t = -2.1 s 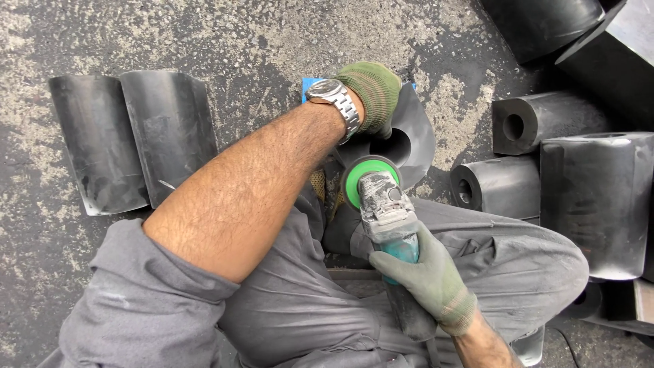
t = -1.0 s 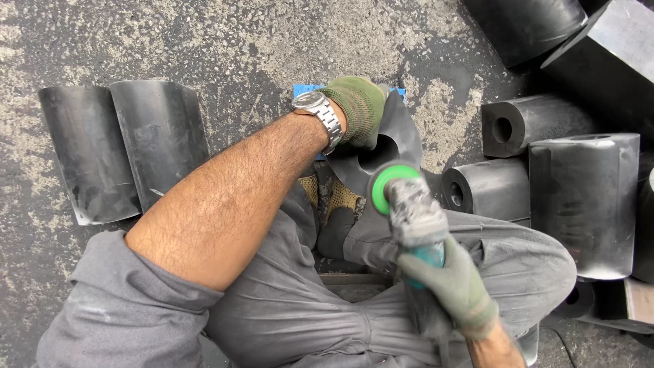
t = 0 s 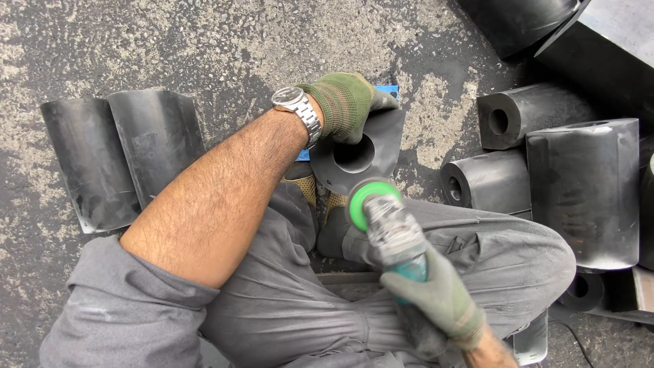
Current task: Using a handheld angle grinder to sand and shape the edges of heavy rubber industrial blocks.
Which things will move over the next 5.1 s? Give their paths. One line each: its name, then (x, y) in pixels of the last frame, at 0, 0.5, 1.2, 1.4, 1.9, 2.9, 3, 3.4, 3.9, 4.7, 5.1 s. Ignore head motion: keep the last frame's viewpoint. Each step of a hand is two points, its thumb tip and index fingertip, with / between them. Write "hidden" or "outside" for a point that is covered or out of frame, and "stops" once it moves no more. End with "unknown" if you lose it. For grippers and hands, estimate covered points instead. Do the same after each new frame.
teal angle grinder with green disc: (402, 256) (391, 261) (431, 253) (457, 252) (396, 258) (390, 254) (389, 251) (393, 246) (409, 245) (401, 245) (372, 216)
black D-shaped rubber block with bore: (357, 146) (362, 148) (365, 145) (368, 141) (364, 147) (364, 149) (365, 150) (367, 148) (366, 148) (370, 147) (369, 142)
left hand: (354, 140)/(393, 105) (350, 147)/(329, 116) (350, 142)/(330, 111) (352, 137)/(356, 93) (360, 134)/(373, 84) (339, 111)/(339, 101) (339, 109)/(339, 99) (344, 101)/(342, 97) (345, 100)/(344, 97) (346, 93)/(345, 92) (339, 72)/(339, 69)
right hand: (385, 282)/(387, 246) (377, 290)/(380, 250) (411, 274)/(412, 252) (440, 264)/(436, 250) (381, 285)/(384, 251) (382, 275)/(386, 239) (377, 279)/(378, 241) (385, 267)/(387, 237) (399, 264)/(402, 234) (386, 268)/(390, 238) (354, 237)/(359, 209)

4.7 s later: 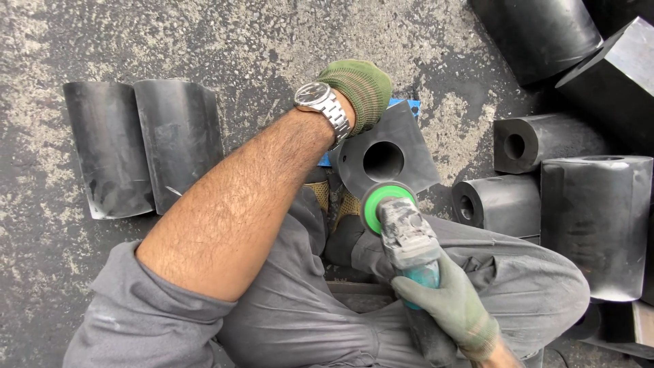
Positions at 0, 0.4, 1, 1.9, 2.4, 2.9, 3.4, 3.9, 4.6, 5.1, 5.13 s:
teal angle grinder with green disc: (414, 259) (388, 227) (474, 258) (533, 237) (518, 240) (502, 234) (463, 219) (358, 166) (304, 151) (364, 147) (370, 145)
black D-shaped rubber block with bore: (385, 155) (386, 151) (385, 153) (385, 153) (391, 146) (330, 93) (339, 134) (374, 140) (371, 150) (367, 139) (367, 139)
left hand: (370, 101)/(368, 98) (366, 78)/(365, 75) (368, 80)/(360, 59) (383, 99)/(358, 69) (409, 196)/(414, 153) (310, 56)/(291, 72) (275, 111)/(281, 120) (326, 161)/(309, 141) (294, 157)/(305, 152) (327, 160)/(308, 144) (327, 160)/(308, 145)
right hand: (398, 281)/(402, 250) (369, 247)/(374, 219) (462, 265)/(450, 255) (537, 246)/(516, 229) (519, 246)/(499, 233) (502, 238)/(485, 230) (456, 234)/(445, 222) (342, 177)/(351, 164) (286, 157)/(304, 152) (345, 149)/(352, 147) (351, 148)/(358, 147)

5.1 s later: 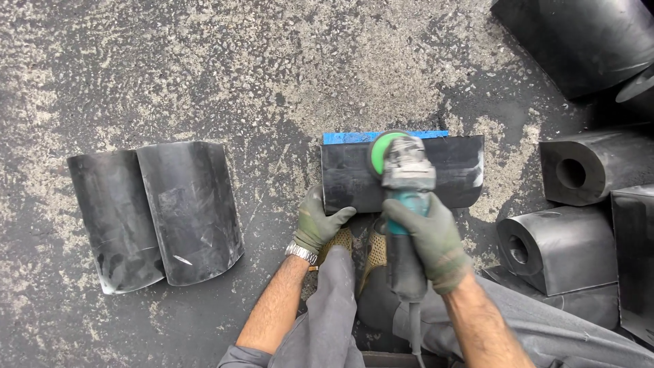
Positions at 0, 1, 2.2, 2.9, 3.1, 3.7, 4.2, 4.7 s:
teal angle grinder with green disc: (408, 200) (484, 202) (566, 197) outside (639, 264) (568, 241) (548, 240) (548, 245)
black D-shaped rubber block with bore: (402, 174) (390, 178) (396, 172) (396, 165) (372, 162) (274, 173) (251, 133) (398, 159)
left hand: (359, 209)/(337, 188) (358, 210)/(336, 184) (361, 206)/(334, 183) (457, 179)/(462, 176) (443, 191)/(451, 190) (327, 175)/(278, 171) (272, 134)/(224, 147) (378, 161)/(347, 165)
right hand: (385, 207)/(393, 199) (467, 199)/(466, 195) (553, 192)/(538, 188) outside/(645, 242) (646, 264)/(623, 239) (570, 247)/(549, 230) (548, 241)/(530, 229) (544, 248)/(524, 235)

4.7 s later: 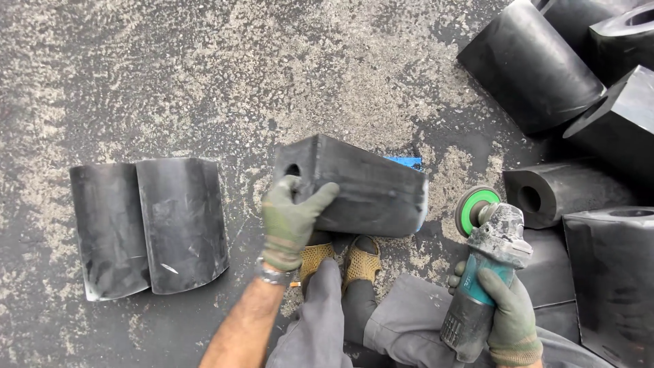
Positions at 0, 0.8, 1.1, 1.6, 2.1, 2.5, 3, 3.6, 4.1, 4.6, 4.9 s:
teal angle grinder with green disc: (489, 266) (522, 281) (510, 316) (451, 355) (429, 357) (391, 352) (431, 354) (413, 352) outside (454, 354) (415, 344)
black D-shaped rubber block with bore: (353, 187) (377, 202) (380, 214) (382, 224) stops
left hand: (333, 188)/(309, 191) (348, 230)/(362, 232) (338, 235)/(371, 210) (354, 216)/(346, 166) outside/(399, 357) outside/(377, 345) outside/(419, 365) outside/(395, 362) outside outside outside/(408, 358)
right hand: (485, 268)/(471, 257) (525, 292)/(502, 267) (509, 327)/(490, 296) outside/(434, 345) outside/(419, 344) outside/(385, 342) outside/(422, 342) outside/(412, 339) outside/(473, 358) (450, 364)/(430, 354) (407, 364)/(402, 337)

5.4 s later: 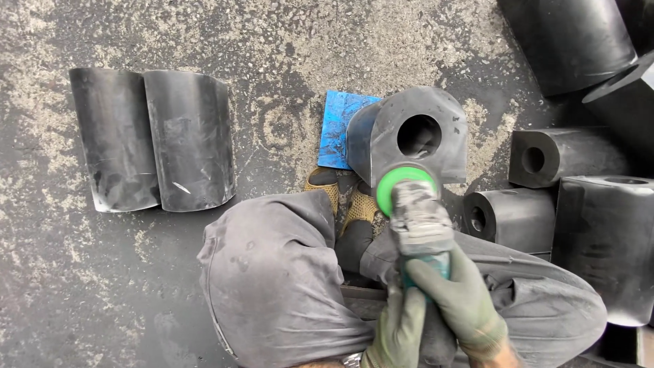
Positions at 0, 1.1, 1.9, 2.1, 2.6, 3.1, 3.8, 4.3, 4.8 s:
teal angle grinder with green disc: (424, 256) (402, 220) (447, 242) (422, 237) (427, 247) (417, 256) (455, 261) (487, 280) (423, 281)
black D-shaped rubber block with bore: (411, 138) (411, 138) (411, 138) (411, 138) (411, 138) (411, 138) (411, 138) (403, 142) (393, 144)
left hand: (423, 306)/(422, 289) (396, 259)/(406, 245) (433, 278)/(422, 266) (419, 275)/(416, 265) (422, 286)/(416, 269) (419, 303)/(417, 282) (436, 300)/(421, 272) (406, 147)/(350, 99) (394, 123)/(416, 87)
right hand: (425, 262)/(423, 244) (396, 230)/(392, 219) (442, 243)/(426, 238) (422, 243)/(411, 239) (428, 252)/(419, 240) (421, 262)/(413, 247) (451, 268)/(433, 257) (494, 287)/(470, 267) (414, 292)/(410, 276)

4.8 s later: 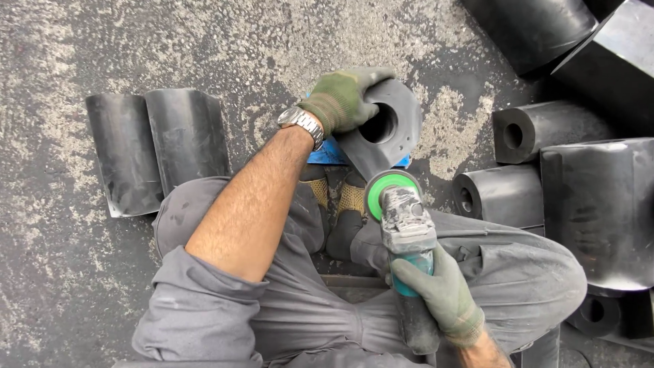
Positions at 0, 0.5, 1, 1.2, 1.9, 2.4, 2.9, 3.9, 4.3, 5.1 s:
teal angle grinder with green disc: (409, 251) (392, 242) (400, 245) (416, 232) (431, 209) (428, 205) (438, 200) (479, 208) (471, 248) (421, 249)
left hand: (373, 106)/(390, 70) (391, 87)/(393, 77) (389, 84)/(393, 76) (388, 84)/(394, 76) (385, 82)/(392, 77) (385, 78)/(391, 76) (383, 79)/(389, 77) (371, 83)/(354, 65) (365, 131)/(329, 67) (386, 132)/(392, 68)
right hand: (398, 262)/(397, 249) (381, 255)/(379, 240) (391, 258)/(390, 241) (400, 248)/(397, 235) (417, 216)/(412, 208) (411, 215)/(405, 210) (421, 209)/(414, 207) (470, 213)/(454, 208) (465, 253)/(453, 242) (406, 263)/(402, 249)

